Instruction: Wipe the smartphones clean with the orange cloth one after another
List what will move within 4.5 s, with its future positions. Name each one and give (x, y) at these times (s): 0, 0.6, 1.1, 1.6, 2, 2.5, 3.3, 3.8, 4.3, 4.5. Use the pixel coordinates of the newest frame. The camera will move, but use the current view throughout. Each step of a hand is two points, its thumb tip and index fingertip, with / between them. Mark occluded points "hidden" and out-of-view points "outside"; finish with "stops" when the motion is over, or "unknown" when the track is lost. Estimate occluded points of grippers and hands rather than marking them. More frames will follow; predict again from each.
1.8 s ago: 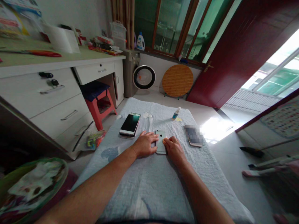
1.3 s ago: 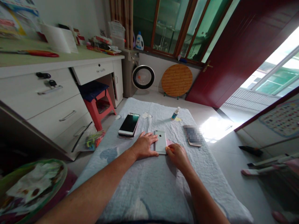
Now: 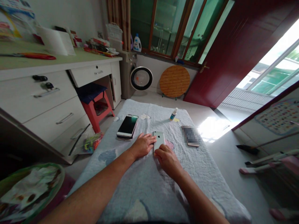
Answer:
orange cloth: (161, 145) (160, 134) (155, 146) (163, 133) (166, 146) (165, 143) (166, 148) (173, 142) (175, 140) (176, 140)
left hand: (153, 146)/(158, 142) (152, 146)/(158, 141) (153, 145)/(156, 134) (154, 148)/(157, 138) (157, 157)/(157, 140) (157, 158)/(157, 140) (159, 158)/(158, 140) (159, 159)/(157, 143) stops
right hand: (156, 154)/(155, 157) (160, 134)/(159, 136) (155, 147)/(154, 151) (163, 133)/(163, 137) (166, 146)/(165, 151) (166, 143)/(165, 147) (166, 148)/(166, 153) (173, 141)/(173, 138) stops

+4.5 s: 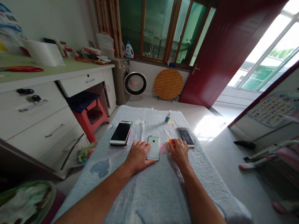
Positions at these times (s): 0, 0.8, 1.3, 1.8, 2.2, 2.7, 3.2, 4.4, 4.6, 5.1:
silver iPhone with black screen: (153, 148) (153, 148) (153, 147) (152, 143) (150, 141) (153, 143) (154, 145) (184, 133) stops
left hand: (155, 163)/(152, 147) (156, 161)/(151, 149) (158, 161)/(153, 148) (154, 156)/(151, 154) (150, 152)/(150, 140) (150, 153)/(150, 143) (146, 151)/(150, 141) (147, 148)/(148, 139) (148, 149)/(149, 140) (148, 150)/(150, 142)
right hand: (170, 142)/(170, 142) (160, 148)/(158, 145) (160, 151)/(157, 147) (159, 150)/(156, 145) (160, 149)/(157, 144) (157, 149)/(159, 143) (155, 153)/(158, 141) (182, 138)/(189, 130) (184, 138)/(191, 131) (183, 138)/(190, 132)

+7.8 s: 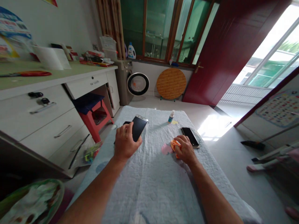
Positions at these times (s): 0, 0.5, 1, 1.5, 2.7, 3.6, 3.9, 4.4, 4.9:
orange cloth: (175, 147) (174, 146) (172, 145) (171, 147) (165, 147) (160, 154) (160, 143) (161, 142) (162, 148)
white-framed smartphone: (136, 129) (152, 145) (153, 146) (156, 150) stops
left hand: (139, 135)/(134, 123) (153, 150)/(151, 139) (156, 154)/(151, 141) (159, 160)/(156, 143) (159, 163)/(157, 144) (160, 163)/(157, 145) (160, 163)/(158, 147) (158, 162)/(158, 148) (157, 162)/(159, 148)
right hand: (176, 145)/(173, 141) (173, 147)/(173, 145) (174, 143)/(171, 136) (174, 147)/(172, 149) (165, 147)/(163, 142) (161, 155)/(158, 157) (162, 143)/(159, 144) (162, 140)/(159, 141) (167, 161)/(157, 149)

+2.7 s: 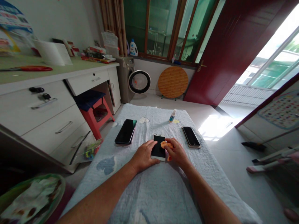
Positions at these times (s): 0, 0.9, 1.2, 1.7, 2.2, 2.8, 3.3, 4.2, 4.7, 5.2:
orange cloth: (166, 146) (161, 153) (161, 142) (162, 141) (163, 147) (162, 149) (164, 143) (164, 137) (156, 136) (165, 137)
right hand: (166, 146)/(164, 141) (162, 154)/(158, 156) (163, 142)/(160, 143) (163, 139)/(160, 140) (168, 160)/(158, 148) (164, 148)/(161, 150) (165, 142)/(162, 143) (164, 136)/(162, 136) (156, 134)/(155, 135) (166, 135)/(165, 136)

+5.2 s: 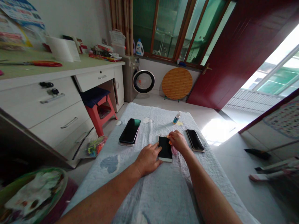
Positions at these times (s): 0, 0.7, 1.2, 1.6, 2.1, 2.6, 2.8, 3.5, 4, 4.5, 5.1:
orange cloth: (169, 139) (172, 163) (169, 140) (161, 139) (165, 163) (167, 141) (166, 142) (167, 164) (167, 165) (168, 142) (168, 162)
right hand: (170, 137)/(168, 137) (172, 160)/(169, 162) (169, 138)/(167, 139) (161, 137)/(160, 138) (163, 158)/(159, 160) (167, 139)/(165, 139) (165, 138)/(163, 139) (165, 159)/(162, 161) (166, 160)/(163, 163) (168, 140)/(166, 140) (166, 158)/(164, 161)

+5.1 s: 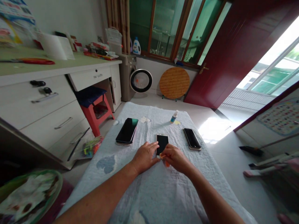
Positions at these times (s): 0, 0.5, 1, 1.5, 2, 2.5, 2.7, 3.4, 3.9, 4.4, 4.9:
orange cloth: (165, 161) (166, 146) (161, 135) (166, 136) (168, 147) (165, 164) (160, 163) (163, 148) (168, 149) (172, 159) (168, 154)
right hand: (163, 156)/(161, 160) (166, 143)/(164, 144) (161, 133)/(159, 134) (165, 134)/(164, 135) (168, 147)/(166, 147) (164, 158)/(161, 161) (158, 156)/(155, 158) (165, 146)/(162, 147) (168, 144)/(167, 146) (173, 155)/(173, 157) (170, 148)/(168, 150)

